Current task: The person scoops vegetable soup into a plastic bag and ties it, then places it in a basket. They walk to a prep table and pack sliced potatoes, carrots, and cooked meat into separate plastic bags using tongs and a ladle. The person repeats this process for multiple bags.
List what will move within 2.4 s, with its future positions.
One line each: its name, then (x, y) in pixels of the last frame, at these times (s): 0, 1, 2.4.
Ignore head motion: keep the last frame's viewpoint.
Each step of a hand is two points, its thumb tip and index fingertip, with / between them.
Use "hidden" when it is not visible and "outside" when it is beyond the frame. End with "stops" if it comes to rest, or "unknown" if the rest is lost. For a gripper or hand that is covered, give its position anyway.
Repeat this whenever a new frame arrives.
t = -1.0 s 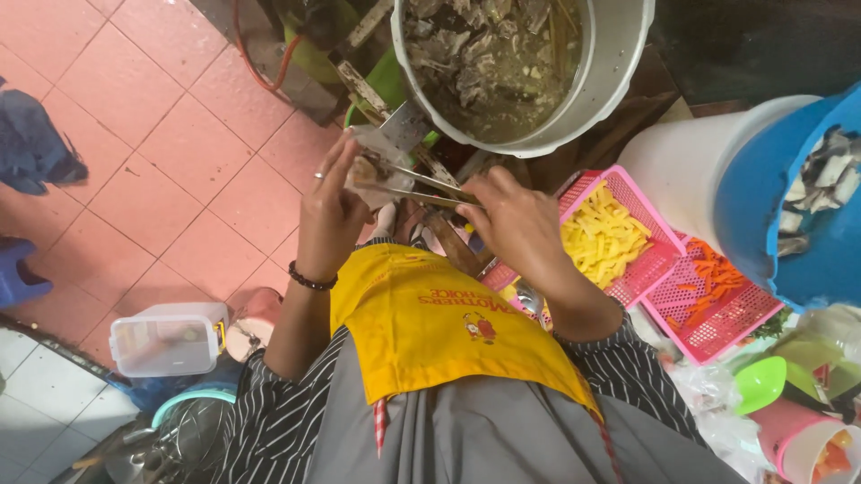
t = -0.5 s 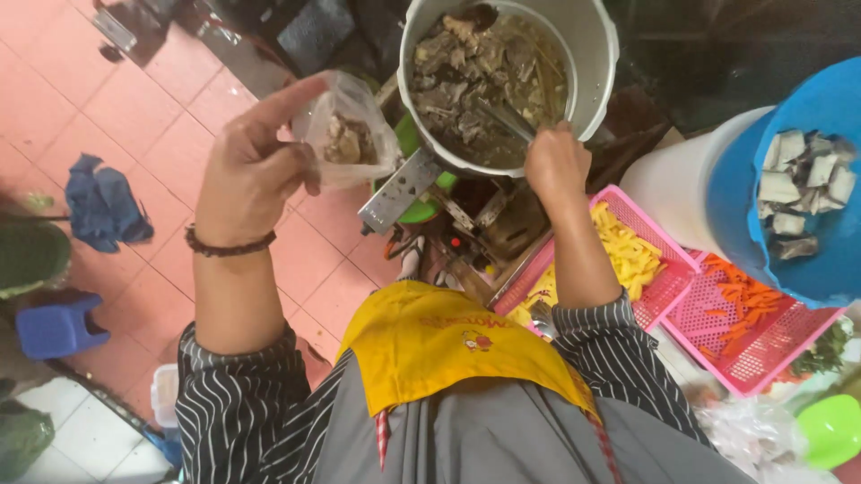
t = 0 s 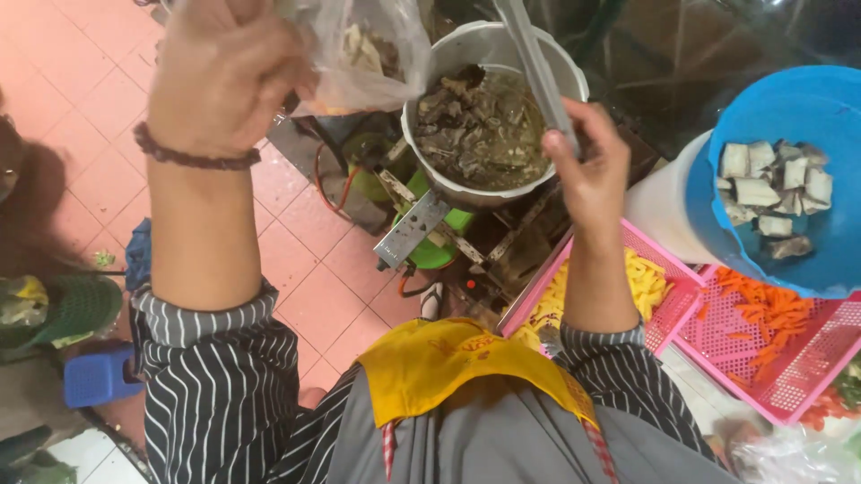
clear plastic bag with meat: (363, 54) (444, 218) (407, 199)
metal tongs: (538, 74) (523, 229) (527, 120)
left hand: (288, 57)/(308, 18) (423, 240)/(429, 191) (395, 224)/(395, 178)
right hand: (541, 138)/(550, 105) (568, 249)/(565, 235) (556, 130)/(553, 116)

